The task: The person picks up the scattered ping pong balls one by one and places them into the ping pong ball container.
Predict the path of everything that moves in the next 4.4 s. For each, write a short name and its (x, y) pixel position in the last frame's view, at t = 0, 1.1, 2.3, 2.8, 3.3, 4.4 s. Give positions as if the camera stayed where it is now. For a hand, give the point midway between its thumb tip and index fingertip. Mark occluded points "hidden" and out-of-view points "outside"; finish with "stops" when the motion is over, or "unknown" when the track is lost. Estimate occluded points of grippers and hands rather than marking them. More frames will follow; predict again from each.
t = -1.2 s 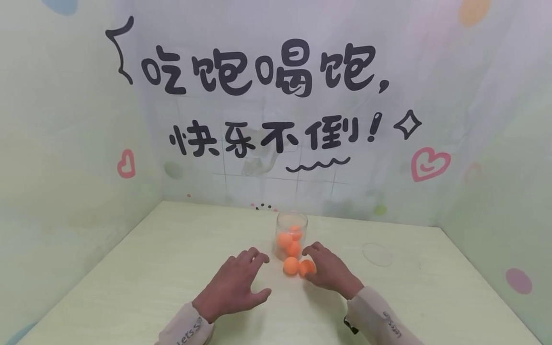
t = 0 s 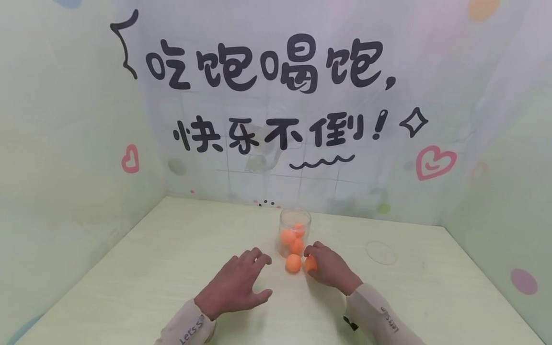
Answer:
orange ping pong ball: (310, 264) (321, 240) (305, 205) (301, 228) stops
right hand: (300, 264) (310, 241) (294, 206) (290, 206) (294, 205) (317, 224)

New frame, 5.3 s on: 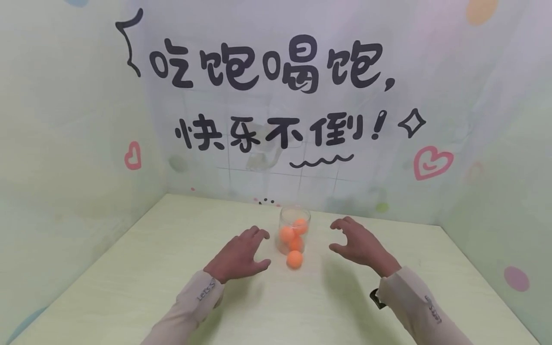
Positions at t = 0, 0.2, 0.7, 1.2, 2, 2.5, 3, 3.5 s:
orange ping pong ball: (295, 259) (295, 259) (295, 259) (295, 259) (296, 264) (291, 258) (288, 241) (293, 220)
left hand: (261, 250) (267, 249) (279, 249) (290, 256) (289, 264) (283, 258) (281, 243) (287, 223)
right hand: (324, 237) (324, 240) (330, 246) (334, 249) (334, 252) stops

